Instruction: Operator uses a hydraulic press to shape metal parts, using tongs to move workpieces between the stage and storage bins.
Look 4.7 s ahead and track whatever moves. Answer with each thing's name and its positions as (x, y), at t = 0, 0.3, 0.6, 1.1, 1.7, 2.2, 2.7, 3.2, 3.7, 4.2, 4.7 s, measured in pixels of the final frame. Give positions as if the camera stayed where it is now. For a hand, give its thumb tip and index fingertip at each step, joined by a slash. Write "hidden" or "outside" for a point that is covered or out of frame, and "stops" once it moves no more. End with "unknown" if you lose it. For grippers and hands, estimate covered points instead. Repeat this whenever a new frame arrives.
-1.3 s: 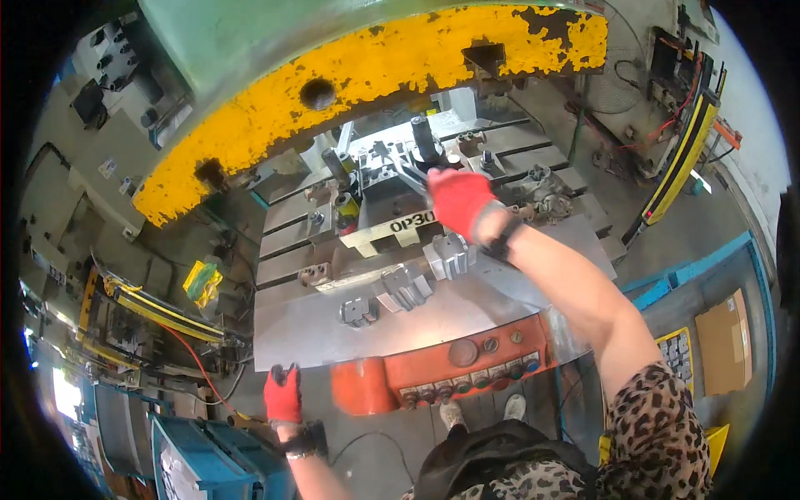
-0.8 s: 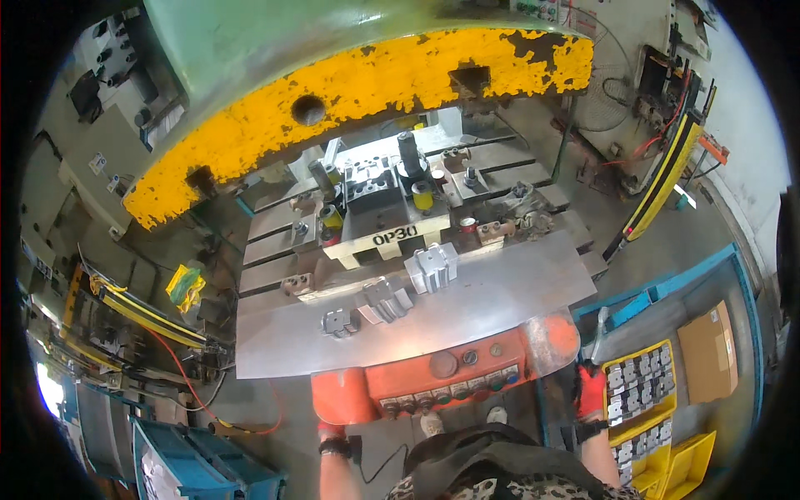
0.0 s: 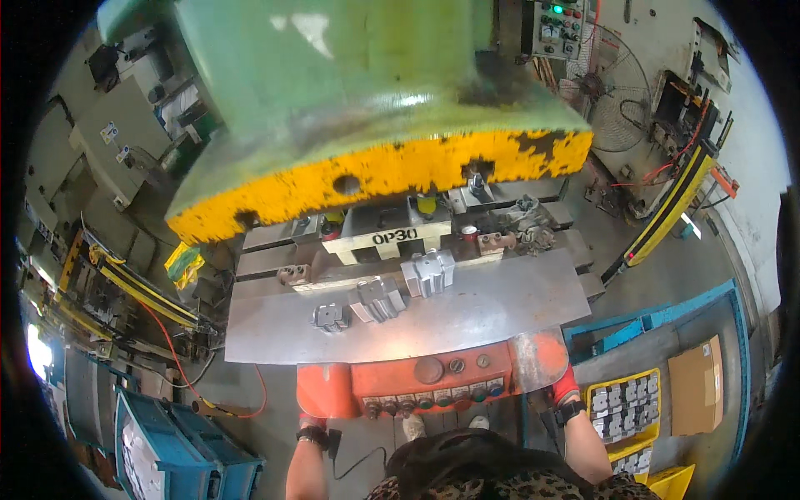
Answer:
metal tongs: hidden hidden hidden (588, 390) (485, 303) (473, 297) (432, 244) (397, 192) (423, 211) (568, 351) hidden
flat stamped metal plate: (372, 170) (372, 170) (372, 170) (357, 182) (335, 202) (334, 314) stops
flat stamped metal plate: (431, 266) (431, 266) (431, 266) (431, 266) (431, 266) (431, 266) (391, 212) (375, 171) stops
left hand: (328, 397)/(317, 397) (328, 399)/(319, 399) (279, 343)/(269, 351) (396, 164)/(371, 164) (353, 210)/(327, 209) (339, 306)/(314, 303) (318, 314)/(300, 310) (272, 350)/(260, 335) (248, 365)/(242, 355) (320, 405)/(316, 400) (319, 399)/(311, 398)
right hand: (549, 359)/(542, 364) (549, 356)/(544, 355) (548, 372)/(544, 371) (564, 420)/(571, 420) (498, 360)/(504, 339) (488, 347)/(488, 336) (445, 290)/(447, 292) (393, 218)/(405, 223) (449, 249)/(452, 228) (554, 372)/(554, 370) (535, 363)/(537, 359)

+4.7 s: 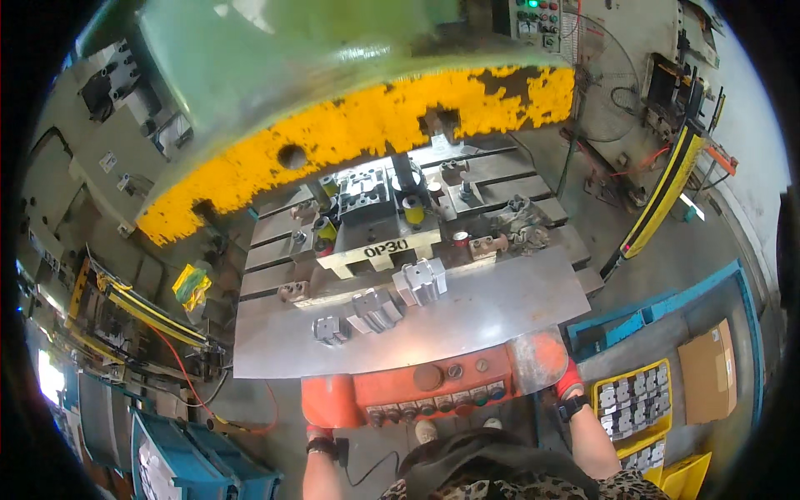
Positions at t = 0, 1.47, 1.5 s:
left hand: (328, 410)/(320, 410) (385, 179)/(368, 174) (379, 175)/(361, 172)
right hand: (540, 363)/(542, 359) (567, 419)/(575, 418) (567, 415)/(575, 414)

